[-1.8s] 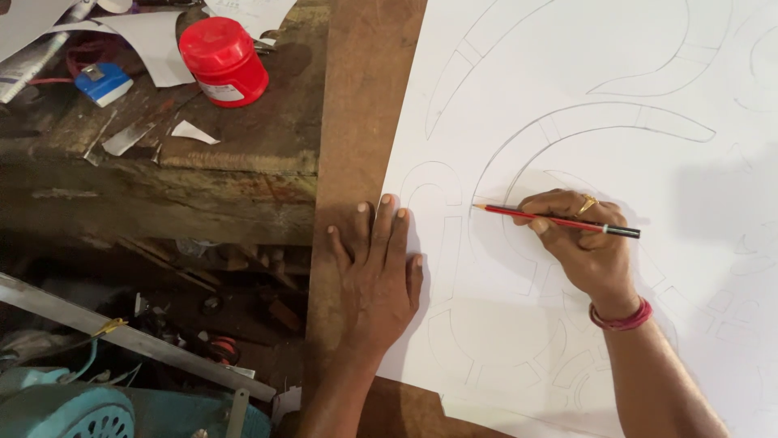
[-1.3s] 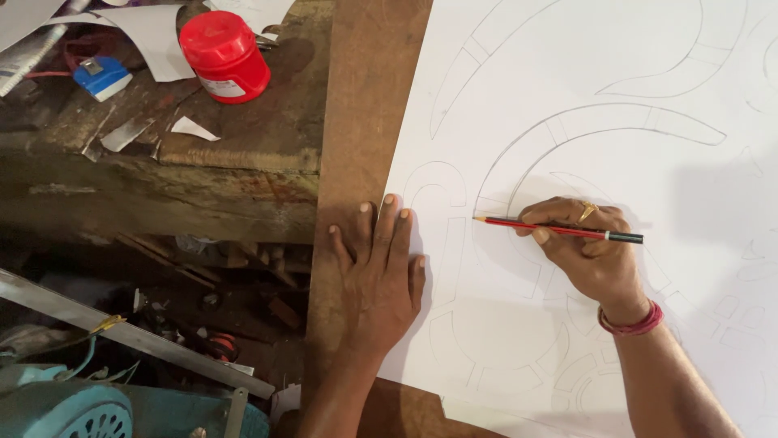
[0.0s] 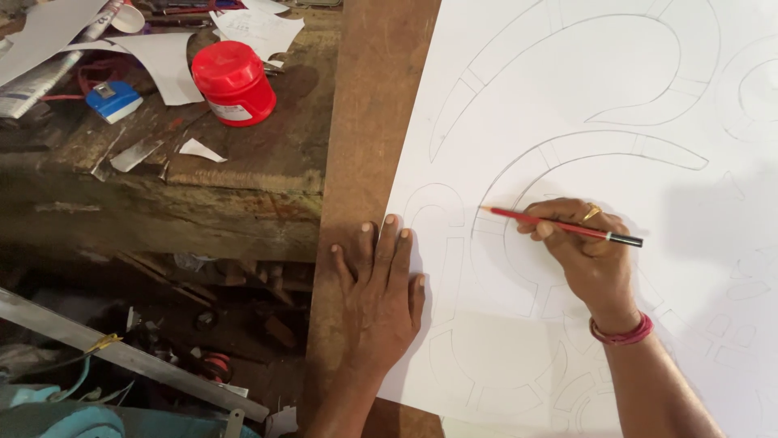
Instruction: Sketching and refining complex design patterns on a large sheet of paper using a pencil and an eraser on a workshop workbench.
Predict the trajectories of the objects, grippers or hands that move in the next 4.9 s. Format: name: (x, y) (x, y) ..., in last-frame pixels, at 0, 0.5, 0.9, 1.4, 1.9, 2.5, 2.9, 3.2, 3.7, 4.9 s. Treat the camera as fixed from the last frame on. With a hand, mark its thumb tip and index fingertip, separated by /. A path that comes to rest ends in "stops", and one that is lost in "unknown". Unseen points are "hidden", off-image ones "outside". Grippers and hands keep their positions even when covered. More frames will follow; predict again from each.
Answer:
red and black pencil: (560, 225) (577, 207) (593, 198) (607, 195) (614, 257) (549, 400) (539, 414) (536, 411) (511, 405) (564, 227)
large white paper sheet with sketches: (587, 229) (587, 229) (587, 229) (587, 229) (587, 229) (587, 229) (587, 229) (615, 238) (625, 264) (615, 276)
left hand: (423, 276)/(405, 233) (423, 275)/(404, 231) (423, 276)/(406, 232) (424, 278)/(407, 233) (423, 278)/(405, 233) (430, 289)/(406, 243) (439, 403)/(432, 341) (430, 415)/(442, 354) (395, 370)/(413, 334) (442, 310)/(423, 263)
right hand: (539, 222)/(534, 217) (559, 204)/(551, 194) (571, 194)/(566, 184) (594, 186)/(588, 176) (595, 256)/(592, 235) (540, 419)/(531, 402) outside/(521, 411) (505, 430)/(517, 399) (483, 420)/(498, 388) (547, 220)/(542, 214)

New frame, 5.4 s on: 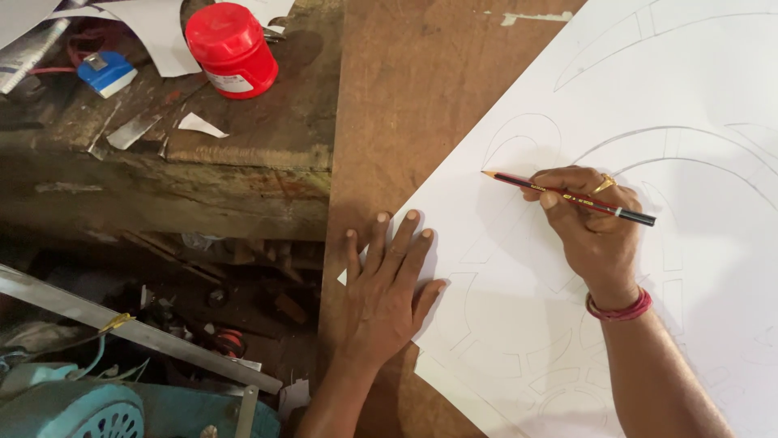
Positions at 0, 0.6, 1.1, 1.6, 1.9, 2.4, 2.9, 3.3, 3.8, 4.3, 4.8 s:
red and black pencil: (568, 197) (567, 193) (558, 195) (560, 181) (557, 184) (557, 187) (560, 179) (573, 171) (587, 163) (559, 189) (548, 195)
right hand: (546, 190)/(541, 185) (543, 191)/(544, 184) (545, 191)/(539, 190) (544, 180)/(542, 183) (541, 182)/(540, 182) (544, 179)/(541, 178) (545, 177)/(558, 195) (559, 165)/(554, 158) (573, 157)/(569, 148) (551, 178)/(552, 178) (530, 194)/(526, 187)

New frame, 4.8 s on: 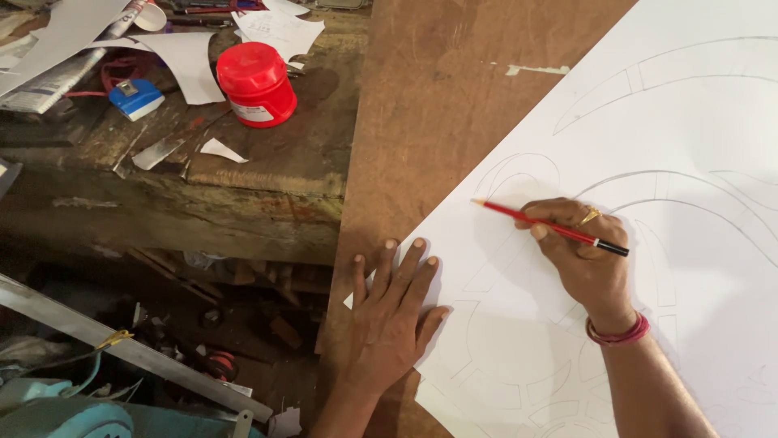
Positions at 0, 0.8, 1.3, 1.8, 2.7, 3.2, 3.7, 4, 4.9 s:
red and black pencil: (551, 226) (566, 205) (588, 194) (606, 198) (621, 226) (618, 244) (611, 261) (588, 280) (542, 234)
right hand: (534, 224)/(530, 218) (553, 203)/(548, 196) (577, 190)/(572, 181) (594, 191)/(591, 183) (609, 220)/(608, 210) (609, 238)/(606, 229) (601, 255)/(597, 246) (579, 276)/(572, 266) (525, 228)/(520, 222)

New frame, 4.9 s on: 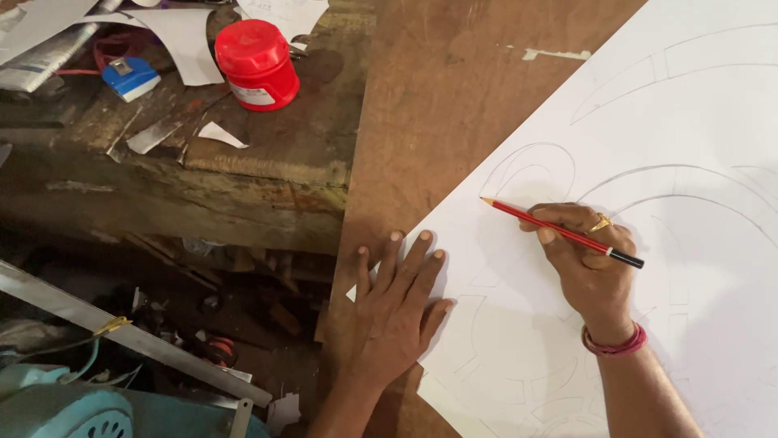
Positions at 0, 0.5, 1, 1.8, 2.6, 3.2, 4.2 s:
red and black pencil: (562, 231) (567, 224) (567, 219) (579, 202) (559, 230) (562, 235) (590, 221)
right hand: (543, 225)/(538, 217) (550, 218)/(544, 210) (546, 215)/(543, 208) (562, 198)/(560, 189) (541, 224)/(537, 218) (547, 226)/(544, 218) (575, 211)/(572, 203)

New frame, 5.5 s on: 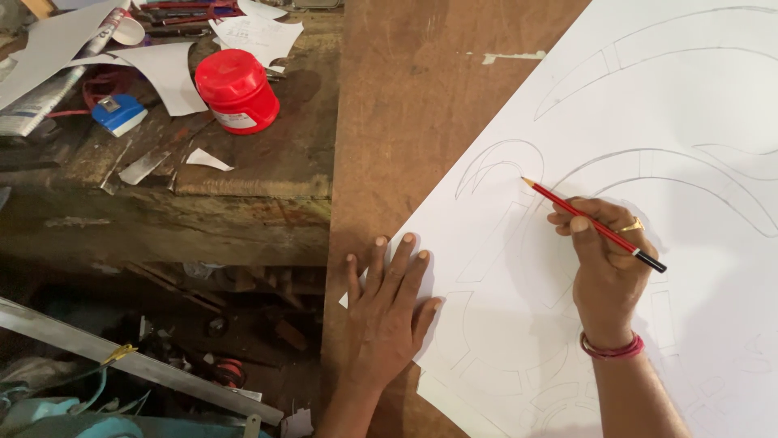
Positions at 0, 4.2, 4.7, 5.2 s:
red and black pencil: (593, 224) hidden hidden (529, 260)
large white paper sheet with sketches: (614, 259) (452, 231) (469, 223) (469, 223)
left hand: (439, 298)/(423, 253) (492, 386)/(480, 335) (199, 393)/(193, 381) outside

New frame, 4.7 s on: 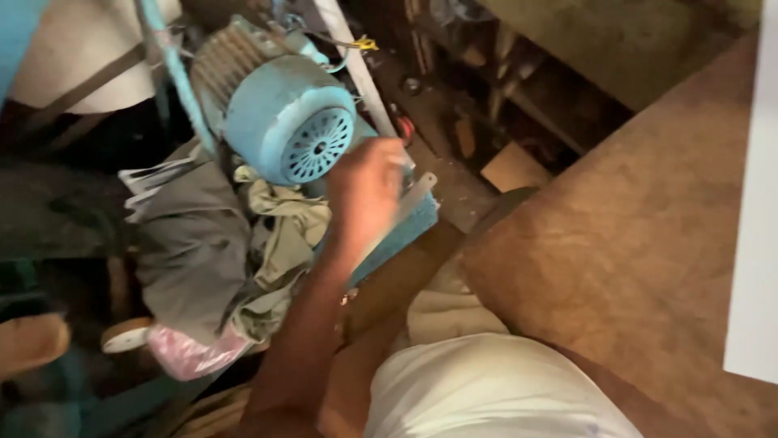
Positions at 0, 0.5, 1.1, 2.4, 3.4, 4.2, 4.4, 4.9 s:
small white eraser: (334, 231) (332, 223) (614, 130) (682, 139) (673, 197) (750, 119) (727, 132) (683, 146)
left hand: (397, 159)/(400, 145) (330, 231)/(322, 221) (575, 137)/(592, 108) (659, 159)/(671, 130) (657, 214)/(663, 189) (700, 125)/(733, 105) (683, 144)/(718, 129) (655, 163)/(670, 144)

